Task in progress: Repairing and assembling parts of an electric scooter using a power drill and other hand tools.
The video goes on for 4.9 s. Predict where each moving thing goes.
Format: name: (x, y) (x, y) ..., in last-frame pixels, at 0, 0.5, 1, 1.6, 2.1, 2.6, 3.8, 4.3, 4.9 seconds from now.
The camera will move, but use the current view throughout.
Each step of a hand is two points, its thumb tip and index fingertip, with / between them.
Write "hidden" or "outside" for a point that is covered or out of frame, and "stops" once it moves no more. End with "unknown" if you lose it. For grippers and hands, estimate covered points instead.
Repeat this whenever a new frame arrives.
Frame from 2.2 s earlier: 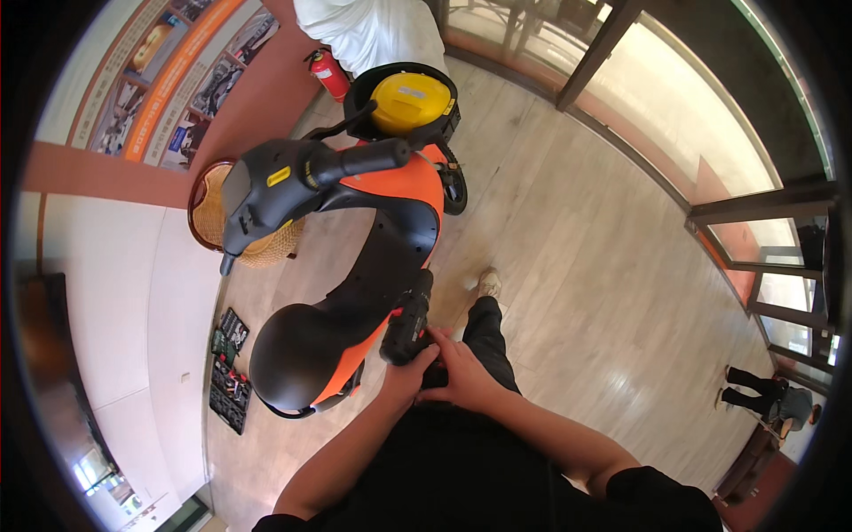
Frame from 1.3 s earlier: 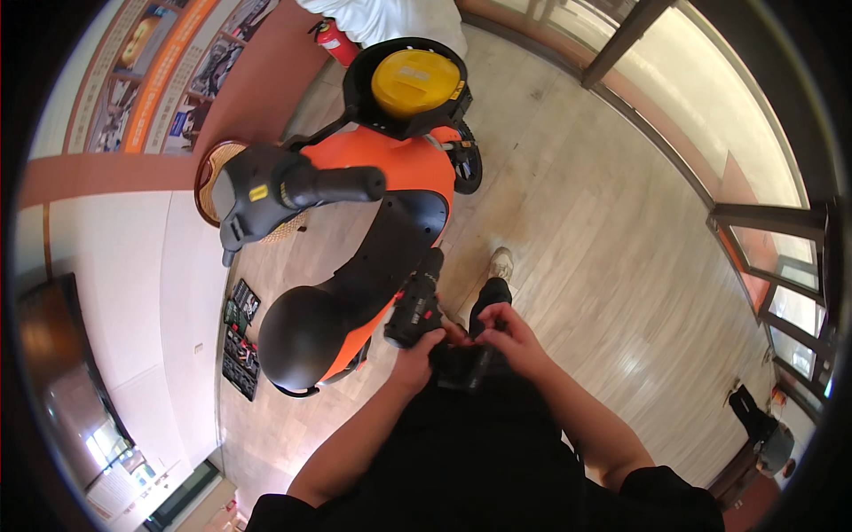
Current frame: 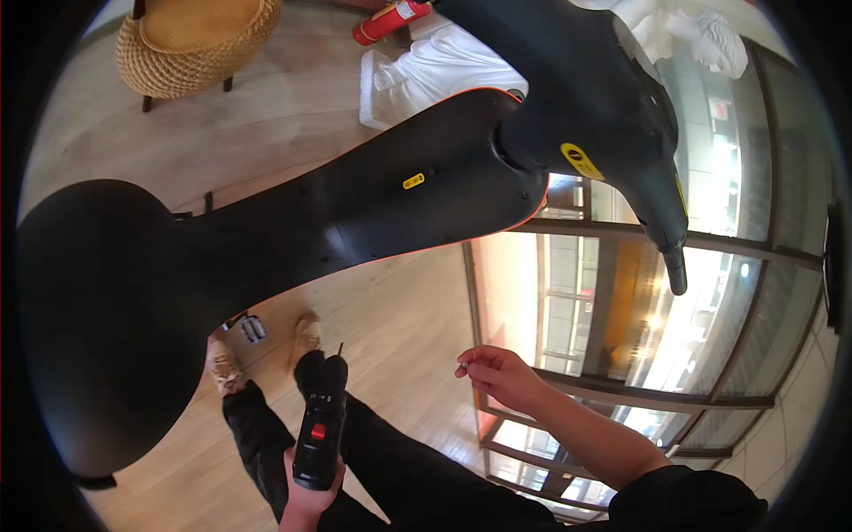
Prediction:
black and red cordless drill: (319, 423) (320, 425) outside hidden hidden hidden hidden hidden hidden
left hand: (342, 458)/(334, 452) (336, 459)/(327, 439) outside unknown
right hand: (470, 366)/(462, 364) (482, 299)/(477, 295) (443, 413)/(442, 409) unknown

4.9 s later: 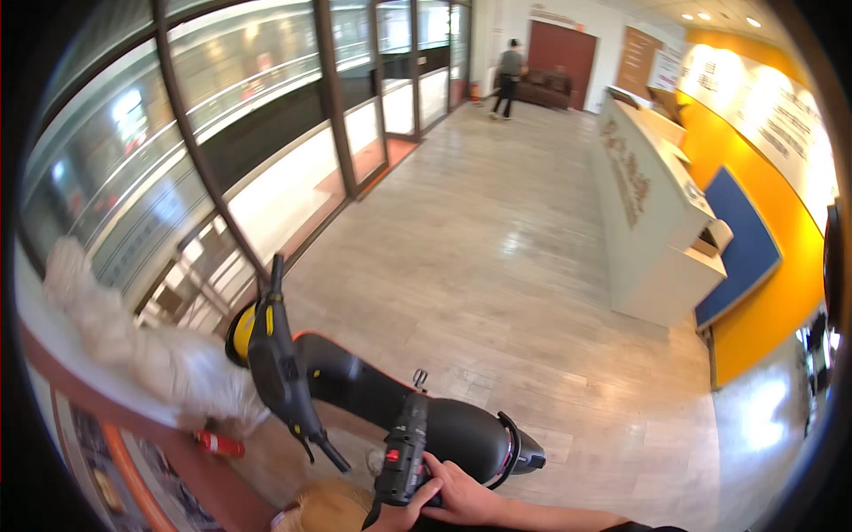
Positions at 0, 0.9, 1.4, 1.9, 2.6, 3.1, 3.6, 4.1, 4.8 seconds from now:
black and red cordless drill: (403, 455) (417, 468) (374, 499) (367, 487) (330, 465) (317, 443) stops
left hand: (434, 479)/(431, 468) (417, 490)/(425, 487) (376, 498)/(392, 491) (374, 485)/(381, 475) (328, 455)/(340, 450) (319, 441)/(322, 431) (317, 443)/(321, 433) stops
right hand: (418, 507)/(422, 457) outside (387, 467)/(380, 464) (394, 477)/(395, 472) (330, 401)/(333, 398) (312, 390)/(312, 387) (307, 379)/(308, 378) stops

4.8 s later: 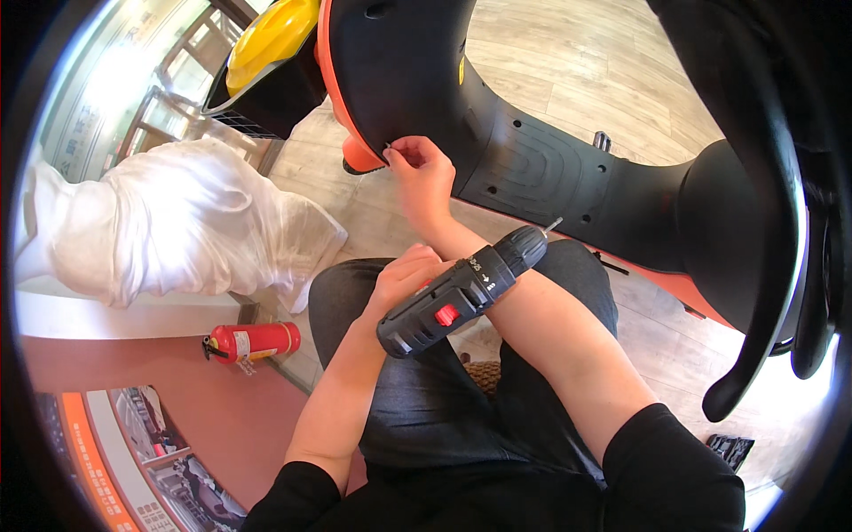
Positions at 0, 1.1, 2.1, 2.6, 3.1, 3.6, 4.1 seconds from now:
black and red cordless drill: (453, 298) (456, 302) (456, 304) (431, 305) (396, 358) (374, 357) (368, 350)
small metal screw: (389, 146) hidden hidden (399, 113) hidden hidden hidden
left hand: (453, 292)/(449, 281) (455, 296)/(464, 267) (456, 298)/(464, 274) (445, 300)/(446, 274) (425, 344)/(410, 333) (405, 361)/(392, 334) (408, 358)/(401, 344)
right hand: (387, 149)/(395, 147) (386, 147)/(392, 148) (383, 154)/(392, 150) (409, 109)/(413, 97) (375, 63)/(390, 51) (378, 54)/(395, 57) (374, 43)/(389, 49)

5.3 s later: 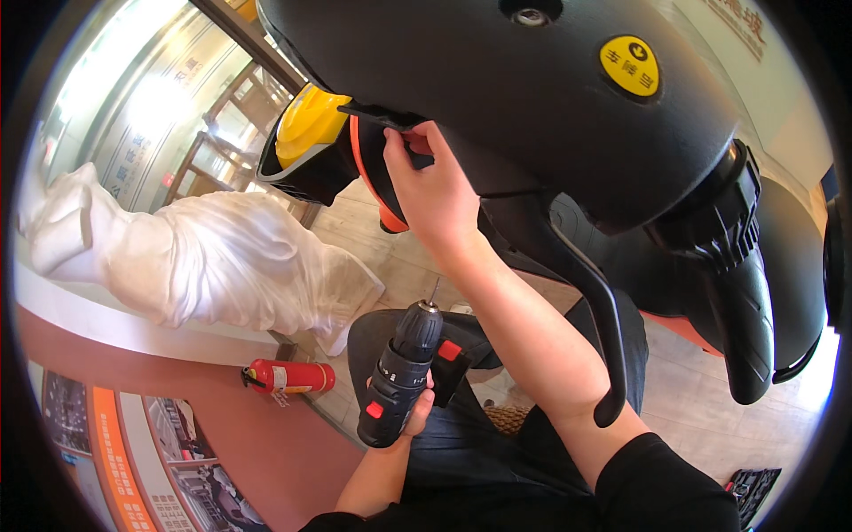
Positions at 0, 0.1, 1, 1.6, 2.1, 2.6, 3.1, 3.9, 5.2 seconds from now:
black and red cordless drill: (401, 379) (403, 379) (384, 354) (498, 289) (506, 199) (498, 204) (517, 223) (486, 203) (494, 184)
left hand: (434, 389)/(428, 377) (436, 389)/(429, 376) (422, 359)/(416, 336) (503, 336)/(453, 281) (386, 134)/(326, 108) (394, 146)/(351, 117) (405, 137)/(358, 99) (396, 150)/(340, 113) (403, 146)/(346, 104)
right hand: (390, 140)/(404, 140) (390, 140)/(400, 140) (457, 232)/(458, 211) (497, 389)/(472, 296) (525, 272)/(528, 269) (511, 283)/(514, 280) (538, 267)/(538, 268) (502, 198)/(491, 195) (492, 199)/(495, 197)

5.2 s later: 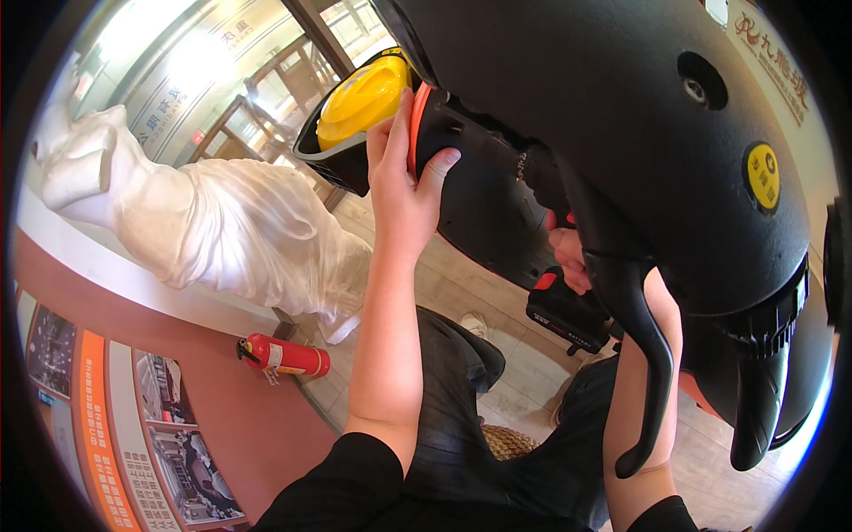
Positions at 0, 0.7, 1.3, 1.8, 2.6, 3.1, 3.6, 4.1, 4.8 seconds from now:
black and red cordless drill: (549, 219) (550, 220) (548, 216) (547, 215) (552, 315) (575, 236) (570, 322) (567, 315) (581, 196)
left hand: (455, 157)/(404, 100) (454, 156)/(404, 101) (456, 154)/(405, 101) (452, 155)/(406, 103) (457, 149)/(411, 103) (440, 147)/(405, 104) (409, 146)/(400, 125) (418, 147)/(404, 127) (439, 149)/(405, 100)
right hand: (544, 235)/(546, 232) (543, 238)/(542, 235) (545, 237)/(547, 235) (541, 237)/(540, 229) (552, 220)/(548, 209) (551, 253)/(540, 246) (547, 245)/(533, 244) (543, 241)/(535, 241) (546, 237)/(543, 230)

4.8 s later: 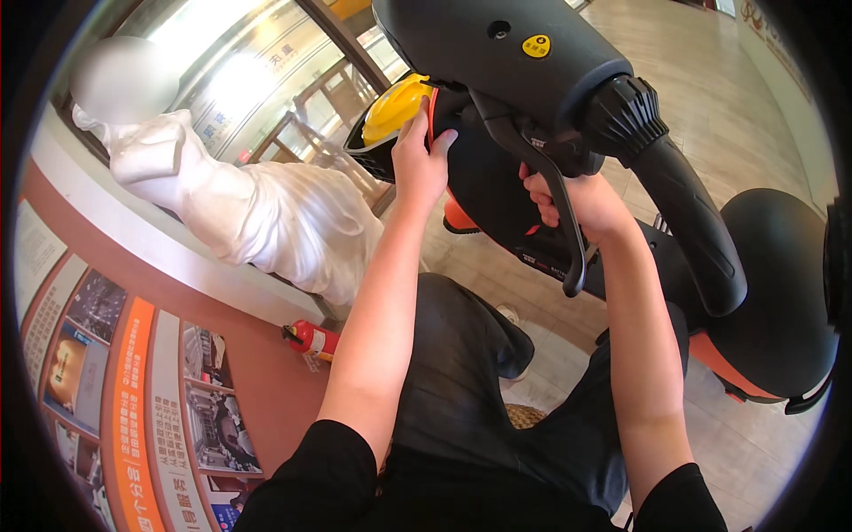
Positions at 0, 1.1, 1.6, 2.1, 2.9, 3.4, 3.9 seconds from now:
black and red cordless drill: (552, 149) (555, 153) (555, 152) (563, 159) (554, 172) (554, 162) (553, 160)
right hand: (529, 182)/(527, 179) (523, 178)/(520, 181) (524, 177)/(518, 179) (553, 197)/(541, 192) (539, 204)/(526, 193) (524, 197)/(512, 185) (523, 194)/(510, 184)

